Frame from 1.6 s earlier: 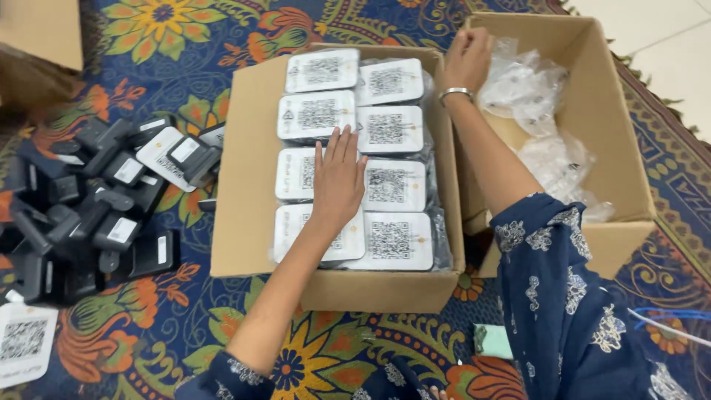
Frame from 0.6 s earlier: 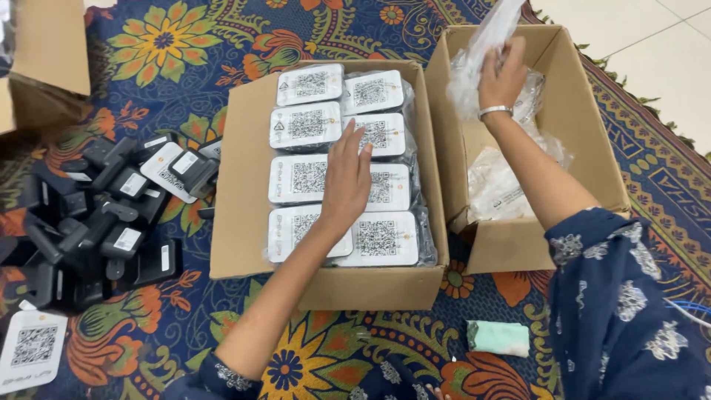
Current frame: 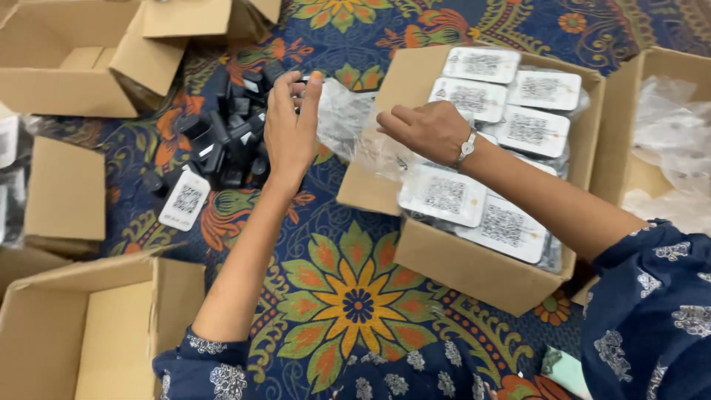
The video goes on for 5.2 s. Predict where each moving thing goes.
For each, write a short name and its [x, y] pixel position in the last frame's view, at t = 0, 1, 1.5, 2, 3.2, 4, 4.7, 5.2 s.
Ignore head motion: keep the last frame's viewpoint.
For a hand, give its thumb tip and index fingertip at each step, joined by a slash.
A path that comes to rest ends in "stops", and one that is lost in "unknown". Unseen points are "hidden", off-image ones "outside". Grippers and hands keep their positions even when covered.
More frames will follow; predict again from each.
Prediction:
clear plastic bag: [355, 128] [244, 141] [257, 182] [275, 174] [247, 211] [258, 208] [247, 213] [215, 211]
black device with white QR code face: [268, 141] [268, 141] [268, 141] [268, 141] [268, 141] [268, 141] [268, 147] [264, 192]
left hand: [315, 77]/[300, 76] [198, 156]/[213, 165] [204, 164]/[214, 170] [233, 155]/[244, 153] [203, 188]/[201, 187] [226, 208]/[232, 201] [212, 216]/[216, 200] [186, 216]/[184, 191]
right hand: [383, 130]/[392, 121] [316, 117]/[325, 116] [300, 151]/[278, 146] [300, 184]/[281, 164] [308, 228]/[273, 164] [301, 148]/[301, 155] [279, 155]/[274, 152] [297, 197]/[281, 196]

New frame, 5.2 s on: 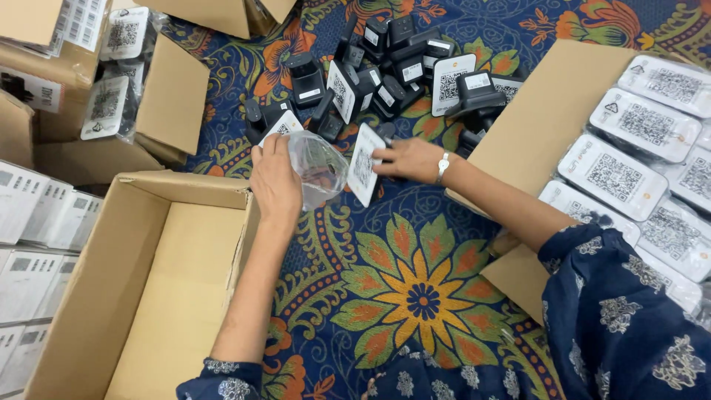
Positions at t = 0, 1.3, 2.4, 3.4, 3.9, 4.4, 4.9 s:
clear plastic bag: [314, 169] [347, 170] [331, 175] [360, 206] [359, 196] [352, 206] [356, 212]
black device with white QR code face: [368, 162] [424, 160] [352, 175] [352, 221] [352, 221] [352, 221] [356, 213]
left hand: [281, 164]/[286, 137] [317, 156]/[334, 125] [375, 207]/[382, 162] [349, 183]/[357, 176] [317, 179]/[307, 138] [349, 184]/[347, 178] [355, 204]/[349, 192]
right hand: [391, 173]/[375, 168] [449, 122]/[431, 135] [386, 173]/[379, 175] [412, 199]/[370, 192] [397, 188]/[398, 147] [356, 181]/[353, 177] [352, 170]/[356, 176]

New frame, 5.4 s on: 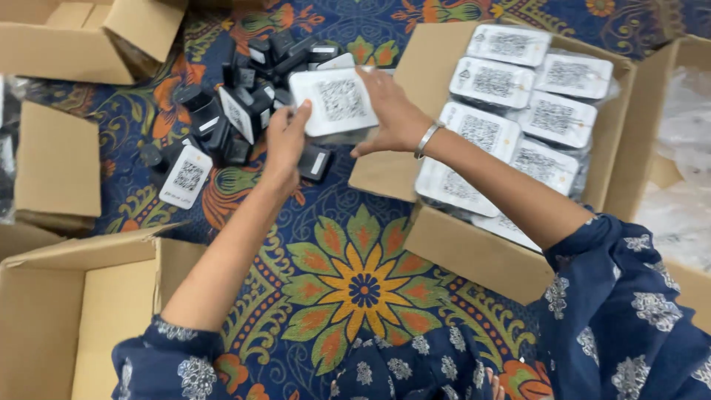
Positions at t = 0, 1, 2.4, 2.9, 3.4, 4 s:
clear plastic bag: [333, 106] [569, 92] [637, 80] stops
black device with white QR code face: [333, 102] [571, 88] [638, 78] stops
clear plastic bag: hidden hidden [699, 70] [370, 127] [299, 234] [299, 210]
clear plastic bag with black print: hidden hidden [694, 85] [356, 191] [368, 293] [368, 293]
left hand: [306, 104]/[310, 114] [539, 97]/[528, 74] [530, 70]/[533, 44] [360, 135]/[339, 75] [292, 212]/[284, 214] [267, 186]/[271, 172]
right hand: [355, 158]/[360, 68] [575, 129]/[599, 72] outside [377, 120]/[394, 107] [313, 203]/[316, 198] [297, 218]/[282, 185]

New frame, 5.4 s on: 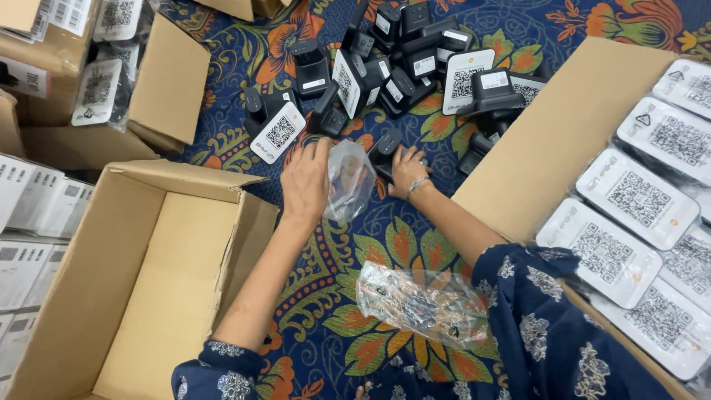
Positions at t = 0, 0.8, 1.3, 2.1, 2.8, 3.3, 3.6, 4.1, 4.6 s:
clear plastic bag: [348, 181] [353, 165] [393, 217] [376, 188] [387, 190] [387, 189] [389, 208] [393, 201] [391, 192]
black device with white QR code face: [391, 156] [430, 109] [433, 168] [389, 182] [376, 184] [383, 191] [387, 212] [387, 218] [387, 218]
left hand: [320, 163]/[326, 143] [328, 137]/[327, 129] [381, 128]/[382, 127] [449, 181]/[457, 161] [326, 154]/[315, 140] [342, 181]/[368, 189] [354, 209]/[348, 212] [372, 167]/[381, 156] [373, 174]/[372, 165]
right hand: [388, 189]/[401, 144] [489, 100]/[459, 117] [486, 155]/[468, 152] [424, 178]/[426, 166] [410, 168]/[403, 168] [397, 175]/[399, 158] [385, 192]/[390, 184] [432, 195]/[423, 182] [420, 190]/[416, 161]

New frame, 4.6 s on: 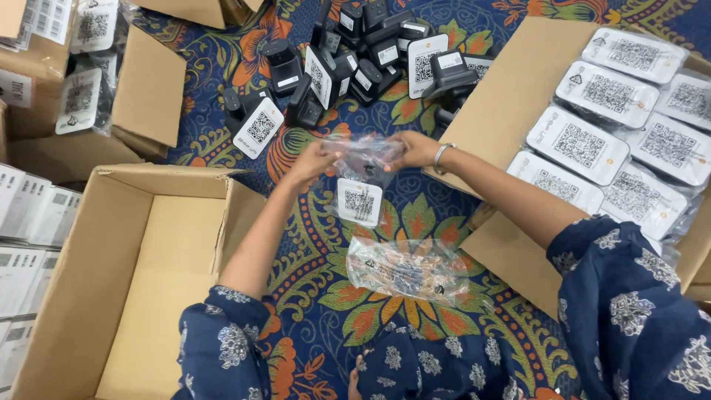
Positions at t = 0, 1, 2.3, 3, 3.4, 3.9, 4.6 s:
clear plastic bag: [361, 176] [368, 205] outside outside outside outside outside
black device with white QR code face: [359, 200] [367, 207] outside outside outside outside outside
left hand: [343, 160]/[343, 153] [353, 176]/[350, 171] [703, 172]/[677, 154] [683, 187]/[669, 164] [674, 177]/[653, 161] [668, 175]/[643, 152] [565, 127]/[556, 128]
right hand: [387, 171]/[383, 146] [350, 190]/[360, 169] outside [660, 205]/outside outside outside outside

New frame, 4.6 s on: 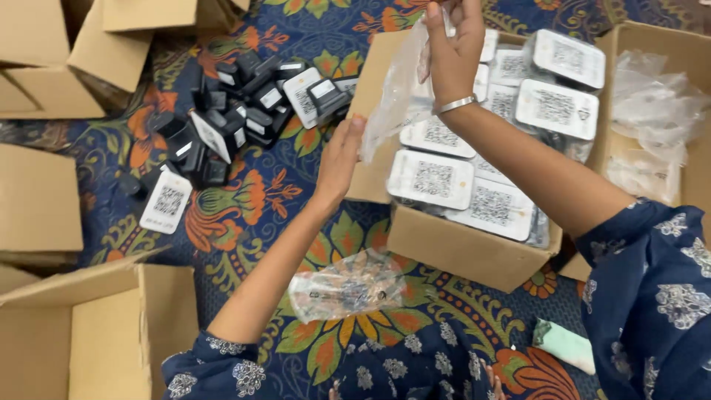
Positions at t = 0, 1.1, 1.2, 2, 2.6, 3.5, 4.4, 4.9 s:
clear plastic bag: [398, 83] [273, 170] [270, 173] [285, 204] [231, 200] [223, 183] [237, 166] [267, 180]
black device with white QR code face: hidden hidden hidden hidden [302, 178] [289, 120] [267, 155] [266, 179]
left hand: [357, 121]/[366, 121] [228, 170]/[230, 154] [230, 186]/[234, 155] [285, 196]/[273, 177] [221, 203]/[217, 207] [212, 181]/[214, 158] [289, 174]/[285, 137] [301, 183]/[301, 145]
right hand: [431, 5]/[435, 1] [304, 130]/[292, 134] [301, 142]/[296, 126] [302, 142]/[310, 139] [303, 200]/[296, 190] [316, 102]/[311, 123] [295, 150]/[295, 160] [288, 168]/[284, 177]

